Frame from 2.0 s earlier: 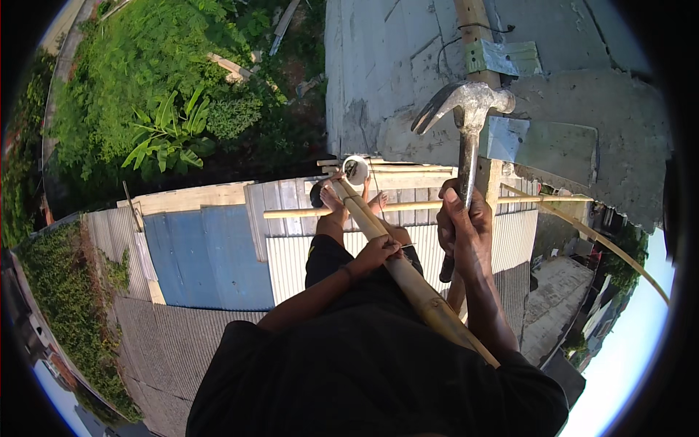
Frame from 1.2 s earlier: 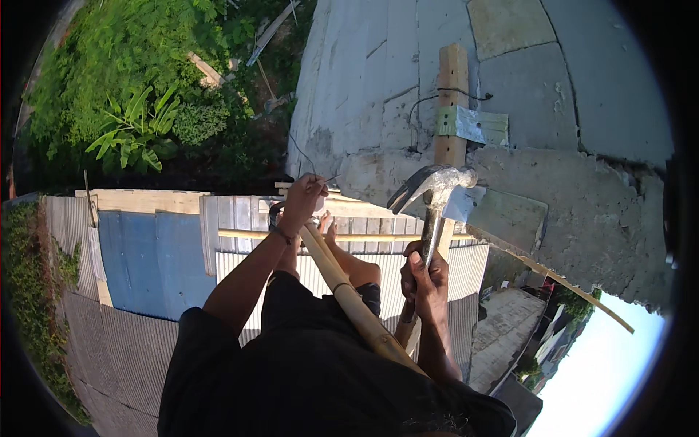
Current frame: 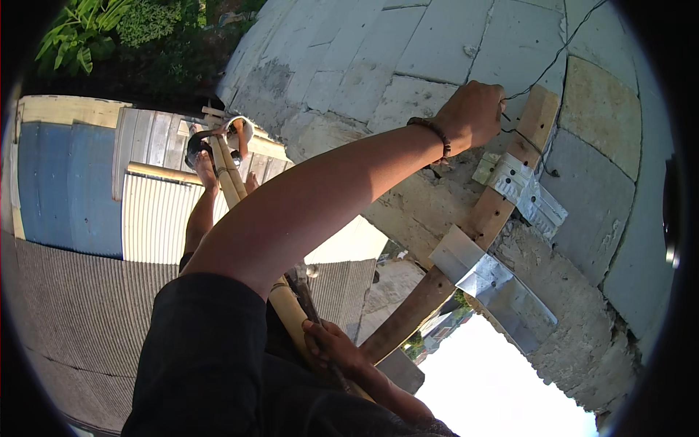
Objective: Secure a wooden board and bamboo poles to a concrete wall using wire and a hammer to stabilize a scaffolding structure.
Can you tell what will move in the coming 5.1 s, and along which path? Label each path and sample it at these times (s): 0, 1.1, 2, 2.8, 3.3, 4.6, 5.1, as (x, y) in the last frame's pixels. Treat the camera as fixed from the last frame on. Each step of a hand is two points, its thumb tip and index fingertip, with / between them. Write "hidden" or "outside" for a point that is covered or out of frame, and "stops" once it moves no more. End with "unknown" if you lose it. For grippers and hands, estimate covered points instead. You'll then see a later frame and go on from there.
claw hammer: (309, 306) (301, 296) (298, 284) (298, 282) (299, 284) (304, 282) (321, 286)
nail with tie wire attached: (507, 101) (520, 110) (552, 94) (568, 135) (572, 113) (544, 135) (541, 131)
left hand: (501, 106)/(499, 109) (521, 124)/(500, 127) (556, 91)/(539, 95) (575, 141)/(566, 134) (567, 120)/(561, 108) (546, 142)/(534, 129) (543, 137)/(533, 127)
right hand: (307, 322)/(315, 344) (298, 318)/(305, 338) (295, 310)/(298, 325) (294, 307)/(298, 322) (296, 307)/(298, 321) (300, 311)/(304, 324) (315, 314)/(320, 326)

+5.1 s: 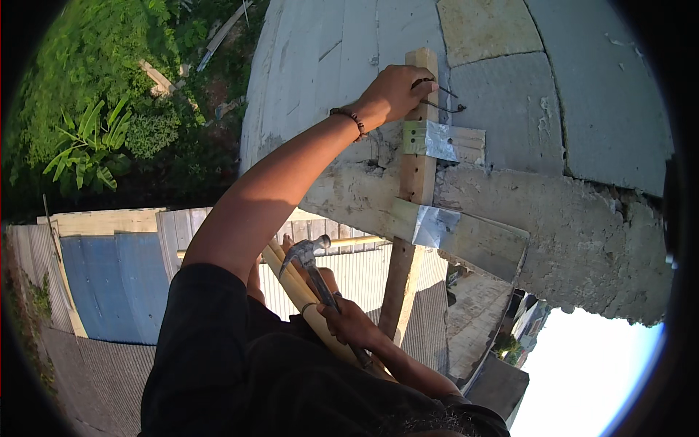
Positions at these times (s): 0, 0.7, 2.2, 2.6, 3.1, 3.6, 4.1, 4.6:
claw hammer: (320, 284) (408, 233) (358, 222) (348, 214) (349, 182) (360, 136) (375, 108) (352, 118)
nail with tie wire attached: (434, 84) (438, 85) (443, 65) stops
left hand: (434, 88)/(429, 86) (444, 89)/(434, 87) (452, 69)/(443, 71) (450, 74)/(430, 72) (451, 71)/(432, 68) (449, 73)/(434, 69) (453, 73)/(433, 69) (450, 74)/(437, 74)
right hand: (319, 306)/(330, 318) (423, 278)/(393, 280) (368, 267)/(359, 244) (367, 253)/(332, 249) (361, 223)/(338, 219) (371, 169)/(339, 165) (387, 116)/(351, 116) (360, 126)/(334, 123)

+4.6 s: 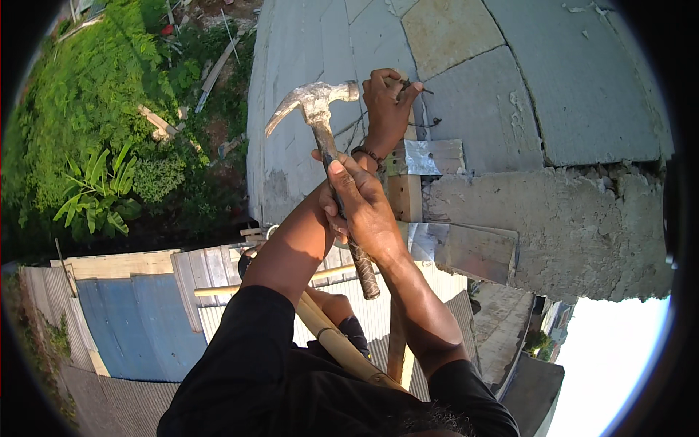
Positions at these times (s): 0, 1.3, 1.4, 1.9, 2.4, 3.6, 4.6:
claw hammer: (328, 153) (384, 122) (379, 118) (361, 117) (372, 121) (408, 159) (367, 124)
left hand: (423, 89)/(412, 91) (425, 85)/(418, 90) (419, 82)/(420, 89) (429, 91)/(412, 87) (430, 88)/(419, 82) (414, 110)/(399, 63) (379, 94)/(375, 91)
right hand: (333, 160)/(314, 159) (397, 125)/(373, 118) (393, 126)/(364, 118) (377, 131)/(350, 123) (381, 130)/(353, 125) (432, 168)/(399, 155) (378, 135)/(352, 129)

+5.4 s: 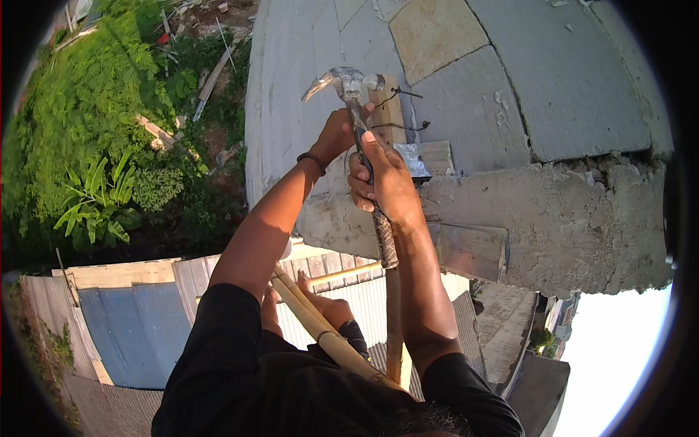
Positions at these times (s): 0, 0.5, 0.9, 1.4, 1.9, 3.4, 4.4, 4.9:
claw hammer: (358, 126) (368, 128) (345, 136) (361, 130) (358, 208) (430, 267) (437, 239) (497, 222)
right hand: (370, 133)/(345, 129) (375, 136)/(352, 133) (367, 138)/(341, 136) (371, 138)/(347, 138) (378, 236)/(349, 224) (443, 299)/(416, 272) (455, 265)/(429, 264) (498, 261)/(497, 252)

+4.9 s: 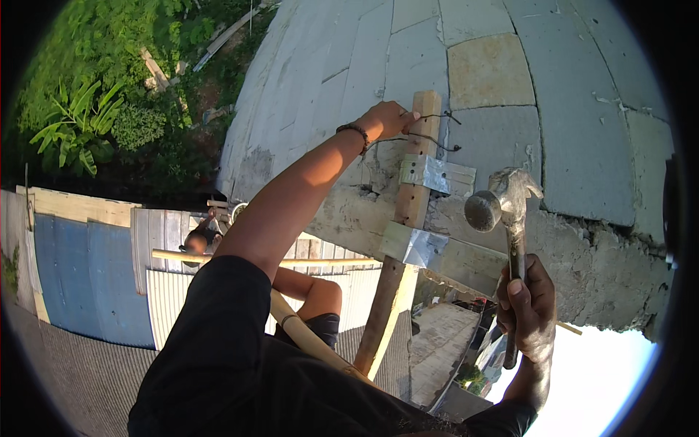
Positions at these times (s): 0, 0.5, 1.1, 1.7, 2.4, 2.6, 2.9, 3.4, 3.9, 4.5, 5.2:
claw hammer: (516, 246) (547, 231) (474, 107) (442, 77) (454, 100) (442, 58) (445, 67) (458, 93) (462, 84) (466, 77) (471, 61)
left hand: (420, 114)/(402, 134) (420, 113)/(405, 131) (419, 114)/(402, 130) (421, 114)/(404, 130) (421, 112)/(404, 129) (422, 111)/(404, 130) (422, 111)/(403, 130) (419, 114)/(402, 131) (425, 165)/(419, 143) (355, 374)/(343, 366) (360, 359)/(344, 362)
right hand: (515, 275)/(506, 270) (559, 256)/(534, 251) (499, 126)/(491, 97) (472, 95)/(461, 77) (472, 95)/(460, 82) (474, 88)/(461, 71) (475, 96)/(461, 79) (476, 101)/(468, 88) (481, 97)/(473, 81) (482, 92)/(473, 68) (481, 76)/(470, 52)

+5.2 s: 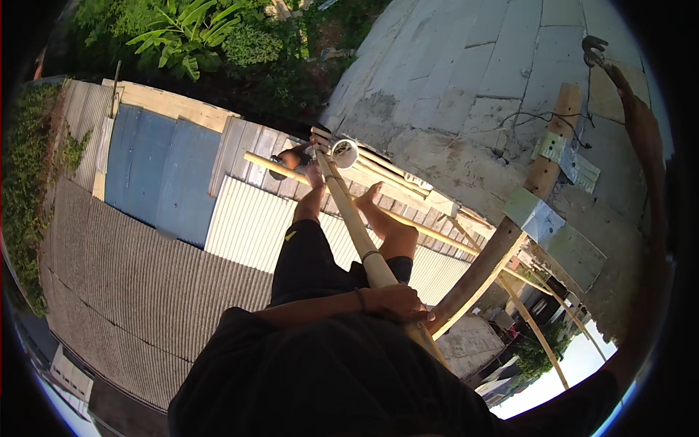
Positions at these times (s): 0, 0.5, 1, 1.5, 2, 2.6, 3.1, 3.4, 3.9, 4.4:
claw hammer: (614, 74) (613, 54) (595, 88) (599, 97) (602, 95) (602, 106) (603, 86) (607, 82) (606, 103) (604, 118)
right hand: (619, 92)/(614, 66) (625, 78)/(618, 54) (609, 107)/(603, 85) (614, 112)/(606, 92) (617, 111)/(610, 88) (615, 119)/(608, 92) (613, 116)/(606, 90) (614, 116)/(609, 91) (615, 129)/(612, 104) (615, 137)/(611, 114)

